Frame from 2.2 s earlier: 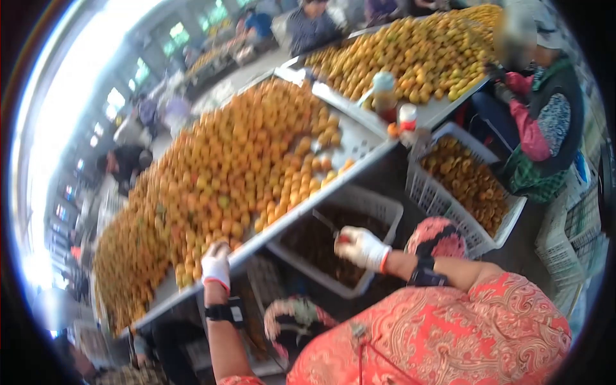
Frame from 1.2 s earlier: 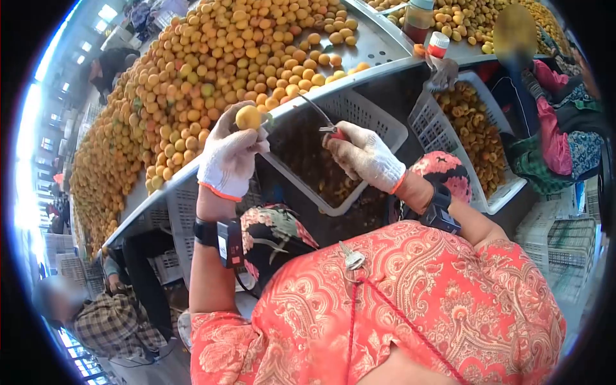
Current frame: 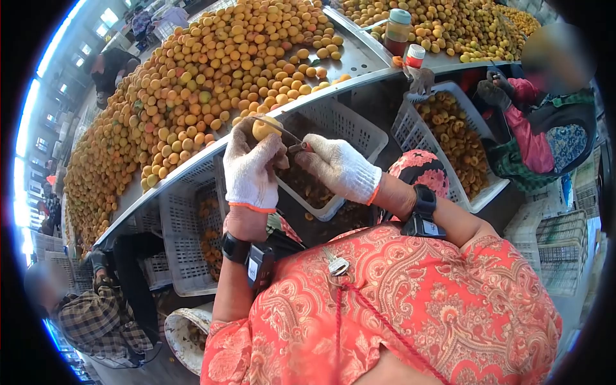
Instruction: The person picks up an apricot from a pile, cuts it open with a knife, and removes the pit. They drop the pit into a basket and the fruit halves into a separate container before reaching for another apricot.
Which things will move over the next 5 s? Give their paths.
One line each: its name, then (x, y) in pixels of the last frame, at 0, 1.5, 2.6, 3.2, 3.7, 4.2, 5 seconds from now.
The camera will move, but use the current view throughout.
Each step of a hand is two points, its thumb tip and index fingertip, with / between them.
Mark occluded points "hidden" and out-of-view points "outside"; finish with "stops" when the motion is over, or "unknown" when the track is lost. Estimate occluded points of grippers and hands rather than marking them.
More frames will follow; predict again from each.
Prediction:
red-handled curved knife: (299, 145) (308, 145) (318, 103) (305, 117) (352, 94) (331, 114) (312, 131)
yellow-orange apricot: (267, 129) (289, 123) (304, 126) (307, 137) (310, 146) (320, 135) hidden
left hand: (273, 134)/(265, 118) (275, 121)/(293, 120) (300, 127)/(304, 115) (295, 131)/(313, 124) (292, 121)/(319, 126) (329, 143)/(322, 145) (299, 131)/(309, 152)
right hand: (300, 158)/(304, 157) (305, 160)/(311, 151) (314, 116)/(317, 115) (307, 132)/(313, 124) (338, 99)/(335, 114) (324, 118)/(318, 133) (313, 152)/(311, 135)

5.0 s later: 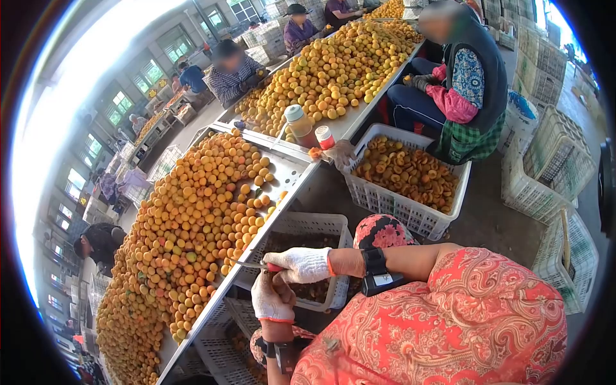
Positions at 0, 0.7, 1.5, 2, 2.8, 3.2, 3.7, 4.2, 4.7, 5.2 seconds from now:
red-handled curved knife: (265, 266) (267, 273) (268, 264) (274, 263) (285, 250) (287, 254) (289, 252) (272, 258) (271, 274) (270, 274)
yellow-orange apricot: hidden hidden hidden hidden hidden hidden (220, 263) (236, 268) (245, 271) (244, 269)
left hand: (259, 267)/(273, 279) (261, 273)/(275, 284) (260, 270)/(275, 279) (267, 270)/(283, 279) (201, 327)/(212, 328) (196, 301)/(197, 297) (225, 268)/(223, 259) (238, 275)/(233, 259) (245, 275)/(240, 264) (245, 272)/(241, 259)
right hand: (272, 280)/(267, 268) (277, 288)/(271, 282) (274, 280)/(272, 274) (279, 278)/(279, 271) (287, 263)/(292, 260) (287, 265)/(292, 267) (289, 262)/(294, 261) (273, 266)/(279, 273) (273, 282)/(281, 286) (271, 283)/(277, 284)

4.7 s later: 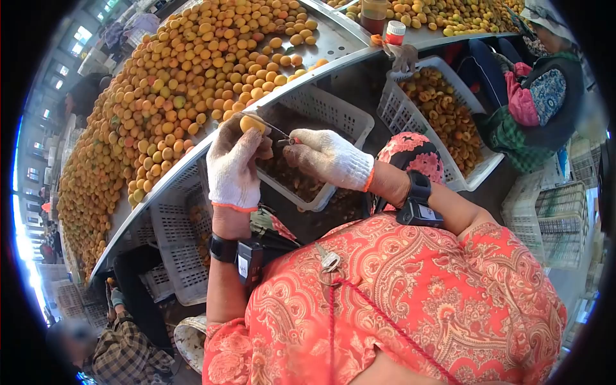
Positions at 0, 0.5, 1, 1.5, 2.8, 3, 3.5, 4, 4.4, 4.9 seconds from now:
red-handled curved knife: (288, 141) (284, 141) (289, 135) (290, 139) (309, 106) (305, 112) (304, 101) (286, 112) (279, 137) (280, 126)
yellow-orange apricot: (253, 125) (254, 121) (268, 117) (273, 122) (269, 125) hidden hidden hidden hidden hidden
left hand: (253, 131)/(249, 114) (255, 125)/(254, 107) (261, 116)/(272, 108) (255, 119)/(283, 113) (256, 120)/(278, 120) (291, 123)/(299, 109) (293, 128)/(306, 136) (269, 123)/(301, 119) (268, 145)/(296, 149) (270, 132)/(303, 133)
right hand: (288, 153)/(294, 163) (282, 154)/(286, 158) (285, 146)/(288, 141) (286, 148)/(288, 134) (298, 120)/(308, 117) (299, 120)/(304, 113) (293, 109)/(302, 122) (279, 125)/(294, 126) (277, 146)/(289, 139) (276, 134)/(289, 132)

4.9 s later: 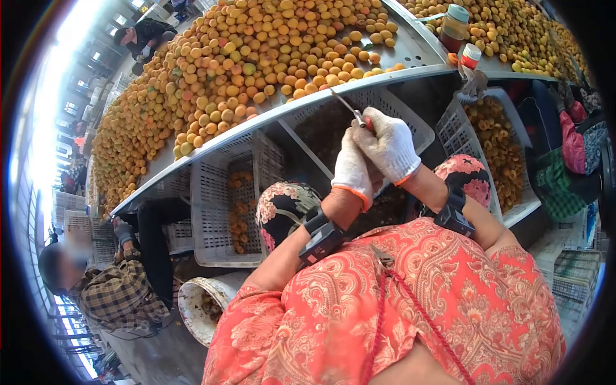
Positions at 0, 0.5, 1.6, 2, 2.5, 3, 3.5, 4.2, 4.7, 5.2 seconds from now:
red-handled curved knife: (360, 118) (387, 106) (382, 108) (359, 122) (365, 115) (392, 104) (420, 97) (406, 112) (413, 117) (421, 113)
yellow-orange apricot: hidden (360, 131) (369, 133) (362, 136) (354, 139) (347, 142) (350, 149) (348, 152) (349, 147) (344, 146)
left hand: (348, 121)/(376, 130) (345, 119)/(367, 133) (377, 142)/(371, 122) (349, 117)/(363, 134) (353, 125)/(362, 126) (330, 121)/(354, 119) (343, 126)/(360, 123) (344, 127)/(349, 124) (341, 121)/(361, 122) (334, 124)/(351, 124)
right hand: (355, 125)/(367, 127) (374, 114)/(381, 124) (374, 118)/(365, 124) (360, 138)/(369, 126) (361, 132)/(367, 122) (374, 111)/(370, 110) (399, 91)/(383, 100) (379, 106)/(372, 123) (390, 103)/(378, 115) (390, 101)/(380, 115)

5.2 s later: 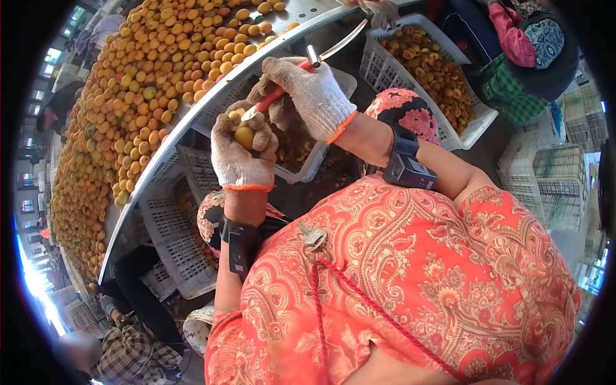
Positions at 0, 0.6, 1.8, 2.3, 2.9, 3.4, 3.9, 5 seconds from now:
red-handled curved knife: (309, 62) (284, 65) (302, 74) (337, 29) (366, 12) (399, 24) (436, 57) (452, 95)
left hand: (224, 114)/(241, 107) (237, 114)/(241, 109) (197, 138)/(200, 130) (152, 176)/(162, 165) (435, 117)/(421, 100) (453, 127)/(452, 131) (471, 151)/(464, 151) (399, 144)/(398, 75)
right hand: (267, 64)/(262, 84) (243, 77)/(247, 96) (267, 80)/(264, 91) (319, 40)/(326, 48) (369, 8)/(372, 6) (373, 27)/(373, 37) (423, 46)/(421, 53) (425, 117)/(419, 125)

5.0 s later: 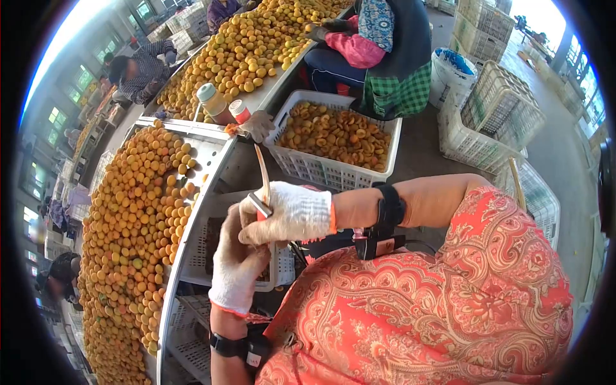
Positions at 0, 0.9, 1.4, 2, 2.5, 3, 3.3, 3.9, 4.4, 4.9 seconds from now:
red-handled curved knife: (262, 206) (140, 293) (151, 295) (153, 298) (156, 315) (161, 329) (165, 328) (167, 314) (167, 318) (172, 315)
left hand: (265, 249)/(245, 206) (161, 293)/(169, 304) (171, 300)/(177, 303) (174, 302)/(178, 305) (179, 318)/(178, 320) (186, 327)/(185, 329) (191, 327)/(191, 332) (191, 316)/(191, 319) stops
right hand: (245, 238)/(256, 238) (250, 162)/(254, 162) (198, 167)/(202, 169) (208, 170)/(211, 166) (207, 170)/(213, 167) (206, 170)/(215, 167) (209, 172)/(217, 170) (208, 172)/(217, 170) (206, 172)/(215, 168) (198, 141)/(201, 142)

